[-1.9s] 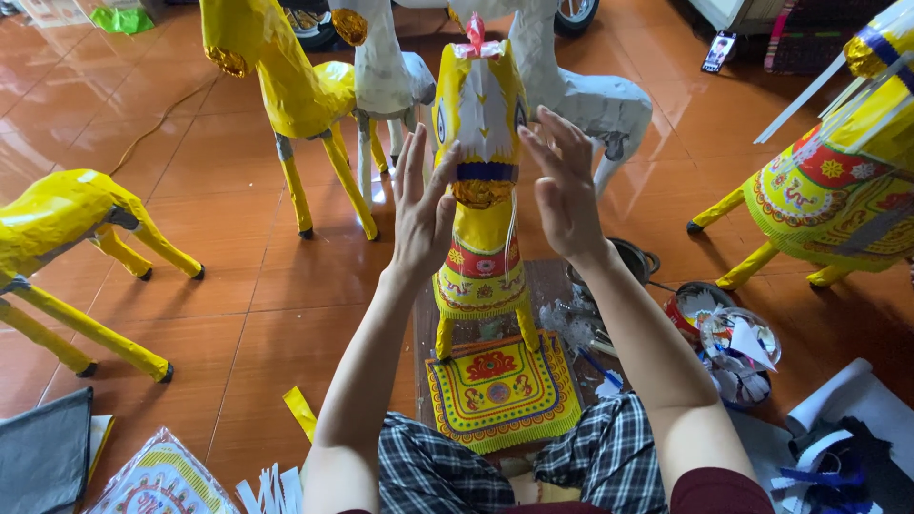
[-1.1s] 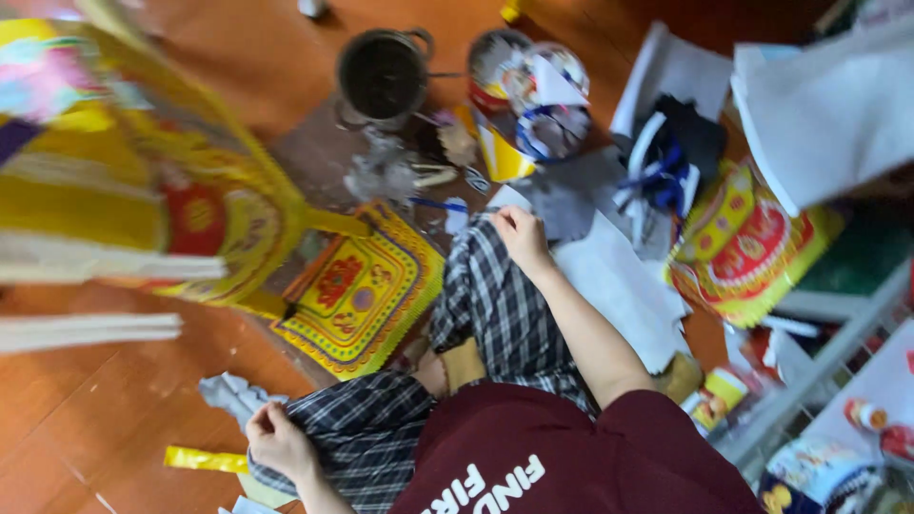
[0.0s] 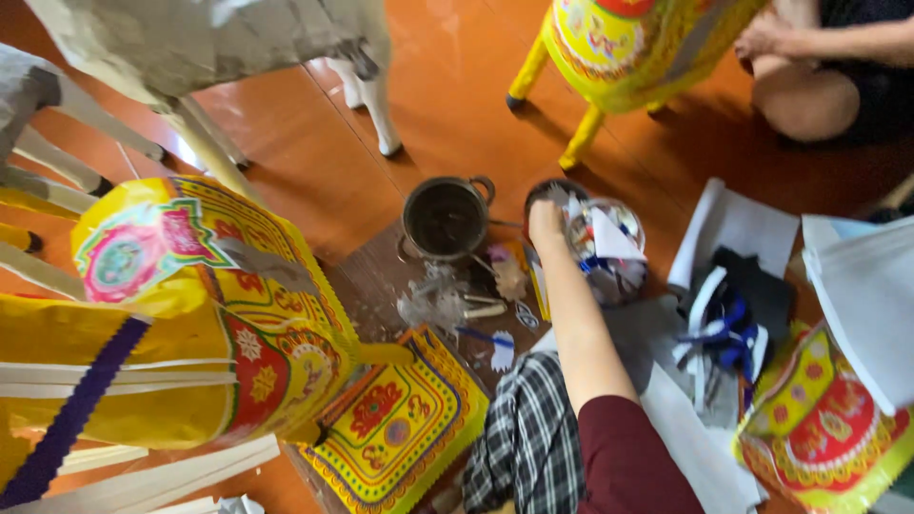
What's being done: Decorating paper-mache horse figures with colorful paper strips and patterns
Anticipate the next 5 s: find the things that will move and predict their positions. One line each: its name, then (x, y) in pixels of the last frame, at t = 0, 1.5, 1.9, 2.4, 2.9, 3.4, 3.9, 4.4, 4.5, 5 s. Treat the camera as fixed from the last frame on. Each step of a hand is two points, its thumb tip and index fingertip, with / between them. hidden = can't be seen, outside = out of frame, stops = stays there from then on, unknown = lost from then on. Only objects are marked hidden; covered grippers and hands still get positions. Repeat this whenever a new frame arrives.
small paper flower cutout: hidden hidden hidden (474, 322) (500, 296) (501, 289) (505, 294) (498, 297) (501, 300) (477, 298)
small paper flower cutout: hidden hidden hidden (297, 506) (311, 500) (312, 499) (312, 498) (309, 492) (309, 493) (286, 506)
right hand: (541, 210)/(537, 215) (511, 269)/(512, 265) (400, 469)/(397, 471) (469, 320)/(468, 316) (500, 286)/(498, 284) (504, 286)/(503, 286) (509, 290)/(509, 286) (504, 286)/(504, 286) (507, 290)/(505, 290) (478, 296)/(476, 295)

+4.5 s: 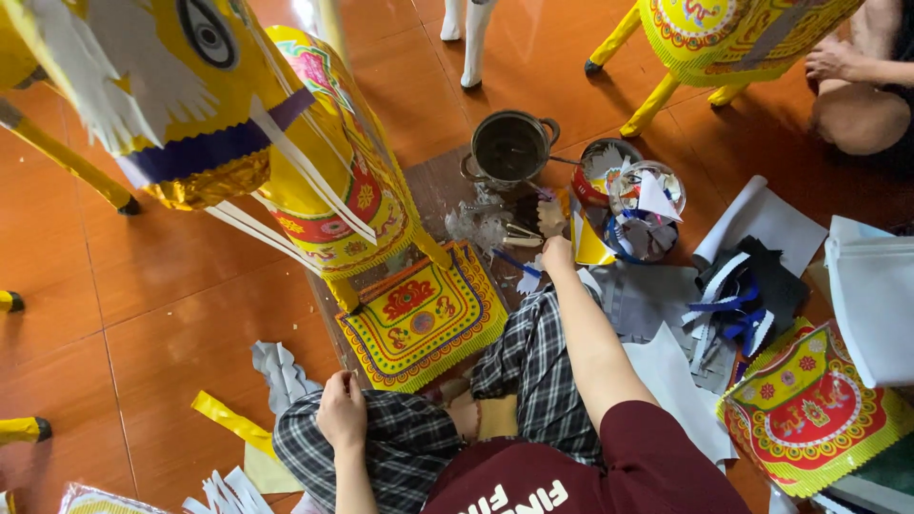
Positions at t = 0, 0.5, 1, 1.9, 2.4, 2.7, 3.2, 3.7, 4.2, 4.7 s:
small paper flower cutout: (540, 261) (524, 251) (483, 158) (479, 174) (414, 271) (412, 270) (411, 263) (403, 259) (424, 215) (406, 125)
small paper flower cutout: (351, 374) (331, 379) hidden hidden hidden hidden hidden hidden (279, 268) (167, 151)
left hand: (353, 378)/(348, 377) (329, 382)/(326, 381) (335, 376)/(333, 374) (337, 365)/(334, 359) (395, 297)/(386, 281) (392, 308)/(389, 289) (388, 300)/(385, 285) (391, 291)/(388, 278) (276, 281)/(259, 267) (183, 171)/(150, 148)
right hand: (548, 253)/(545, 253) (525, 247)/(522, 247) (490, 153)/(488, 154) (479, 173)/(474, 165) (406, 291)/(395, 293) (400, 309)/(377, 304) (400, 290)/(386, 286) (411, 295)/(391, 292) (415, 250)/(404, 255) (372, 191)/(364, 165)

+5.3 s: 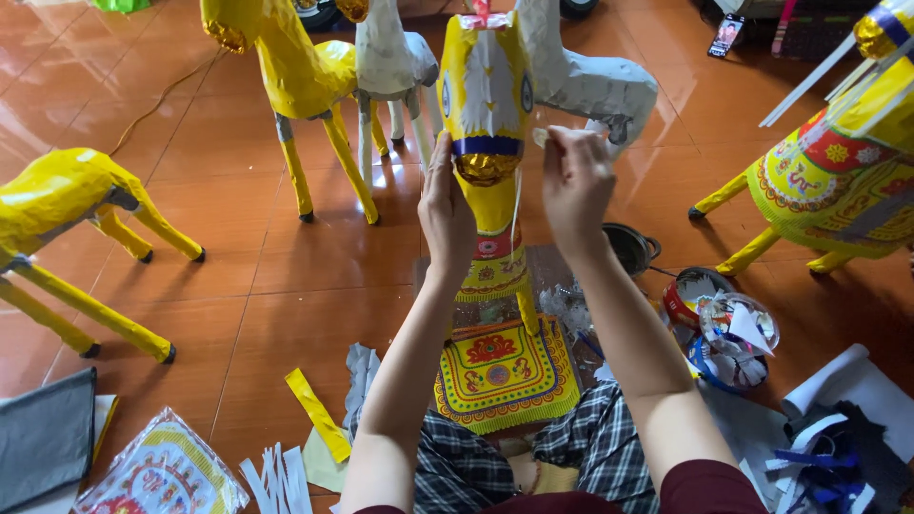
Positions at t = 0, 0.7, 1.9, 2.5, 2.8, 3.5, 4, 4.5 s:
decorated yellow paper horse: (488, 203) (485, 201) (468, 209) (468, 209) (468, 209) (486, 200) (484, 196) (494, 211)
small paper flower cutout: (540, 137) (518, 145) hidden hidden (432, 167) hidden hidden hidden
blue pen: (591, 347) (591, 347) (591, 347) (591, 347) (587, 331) (605, 329) (604, 334) (623, 246)
left hand: (451, 172)/(447, 131) (447, 175)/(445, 135) (413, 249)/(396, 223) (396, 359)/(397, 358) (406, 333)/(394, 326) (478, 139)/(438, 120) (505, 116)/(446, 114) (525, 151)/(457, 139)
right hand: (546, 136)/(545, 129) (535, 142)/(533, 134) (540, 266)/(540, 265) (601, 337)/(599, 334) (597, 340)/(598, 336) (606, 335)/(611, 332) (603, 337)/(607, 333) (618, 245)/(619, 244)

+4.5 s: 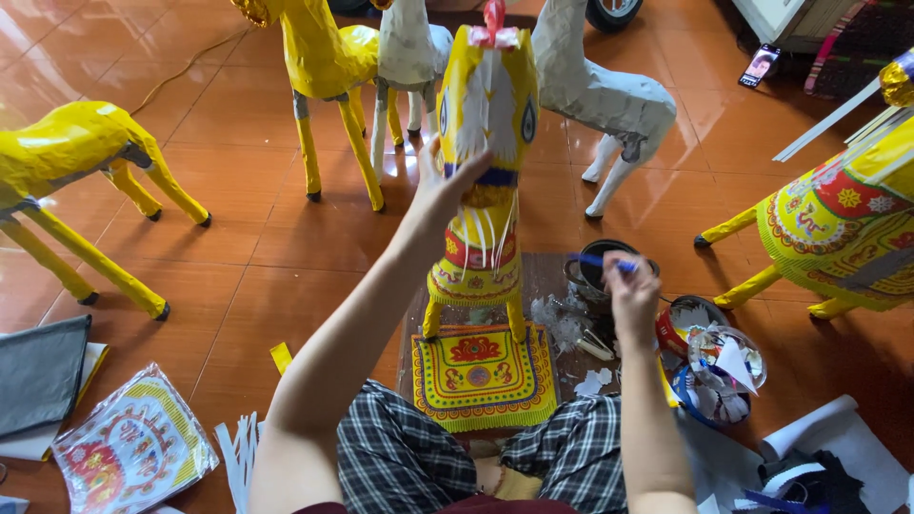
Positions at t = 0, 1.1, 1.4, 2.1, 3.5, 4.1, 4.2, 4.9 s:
decorated yellow paper horse: (481, 211) (489, 273) (486, 269) (490, 260) (476, 252) (475, 237) (474, 236) (479, 251)
blue pen: (606, 263) (626, 122) (608, 133) (591, 99) (455, 106) (586, 256) (580, 270) (554, 340)
left hand: (499, 145)/(441, 129) (494, 321)/(452, 242) (490, 317)/(450, 240) (495, 309)/(451, 234) (499, 284)/(456, 220) (469, 195)/(431, 159) (459, 188)/(432, 155) (432, 303)/(426, 273)
right hand: (604, 262)/(605, 261) (617, 105)/(628, 98) (593, 126)/(606, 116) (579, 75)/outside (447, 111)/(471, 109) (580, 243)/(595, 216) (561, 298)/(565, 282) (525, 360)/(532, 348)

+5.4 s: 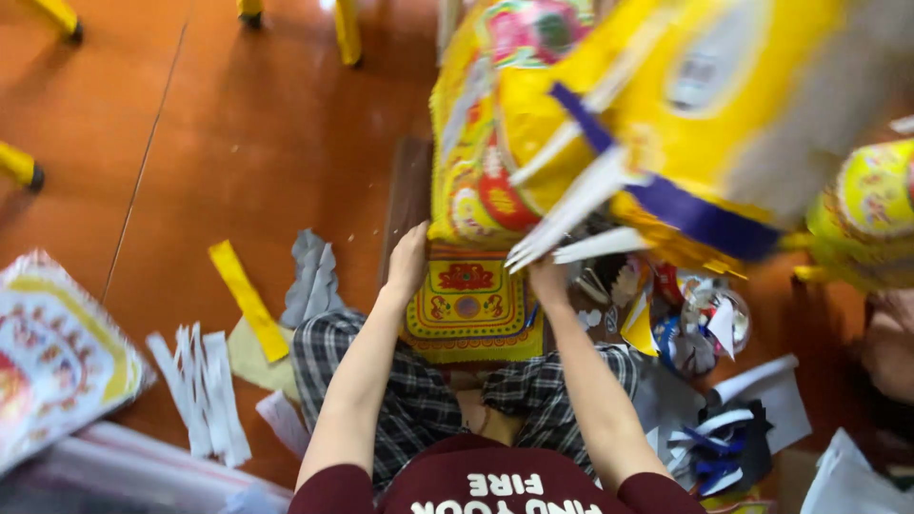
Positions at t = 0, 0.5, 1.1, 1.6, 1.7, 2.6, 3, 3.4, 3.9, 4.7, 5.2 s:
decorated yellow paper horse: (550, 128) (545, 122) (544, 100) stops
stack of yellow paper triangles: (638, 327) (638, 327) (638, 327) (656, 292) (649, 286) (644, 278) (688, 331) (606, 328) (625, 352) (678, 312) (640, 337)
yellow paper triangle: hidden hidden hidden hidden hidden hidden hidden (576, 340) (551, 322) (547, 347) (607, 352)
left hand: (430, 245)/(431, 221) (415, 240)/(410, 211) (519, 341)/(513, 343) (579, 441)/(597, 422) (579, 440)/(597, 422) (582, 441)/(599, 421) (598, 377)/(600, 360) (568, 330)/(572, 333) (547, 301)/(542, 302) (547, 332)/(542, 338) (607, 341)/(604, 347)
right hand: (520, 247)/(535, 235) (520, 249)/(539, 230) (641, 337)/(639, 345) (636, 306)/(643, 302) (630, 296)/(644, 292) (623, 289)/(638, 288) (647, 321)/(646, 323) (586, 339)/(609, 317) (623, 348)/(623, 331) (673, 314)/(682, 299) (618, 341)/(622, 333)

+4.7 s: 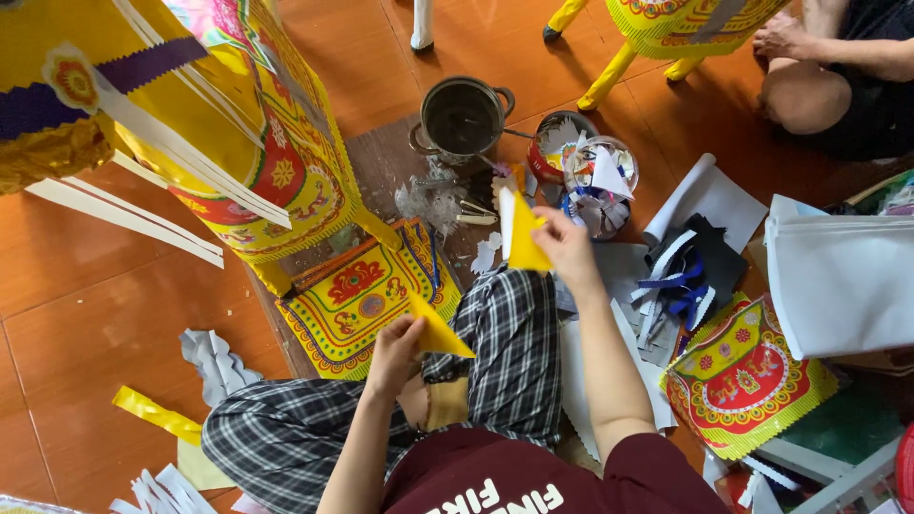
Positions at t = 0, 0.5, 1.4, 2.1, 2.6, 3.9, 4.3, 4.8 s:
stack of yellow paper triangles: (521, 233) (502, 276) (550, 185) (542, 218) (542, 218) (540, 210) (545, 205) (534, 220)
yellow paper triangle: (436, 331) (489, 304) (418, 322) (430, 303) (435, 320) (425, 344) (433, 344) (466, 293)
yellow paper triangle: hidden hidden hidden hidden hidden hidden (566, 178) (480, 268)
left hand: (426, 318)/(429, 325) (479, 296)/(483, 302) (398, 318)/(404, 321) (426, 307)/(423, 310) (431, 324)/(427, 321) (411, 339)/(414, 338) (420, 341)/(420, 334) (461, 289)/(458, 288)
right hand: (527, 234)/(528, 215) (496, 287)/(494, 279) (558, 187)/(558, 183) (478, 267)/(473, 265) (439, 308)/(439, 303) (547, 194)/(554, 201) (559, 185)/(560, 185) (478, 281)/(478, 282)

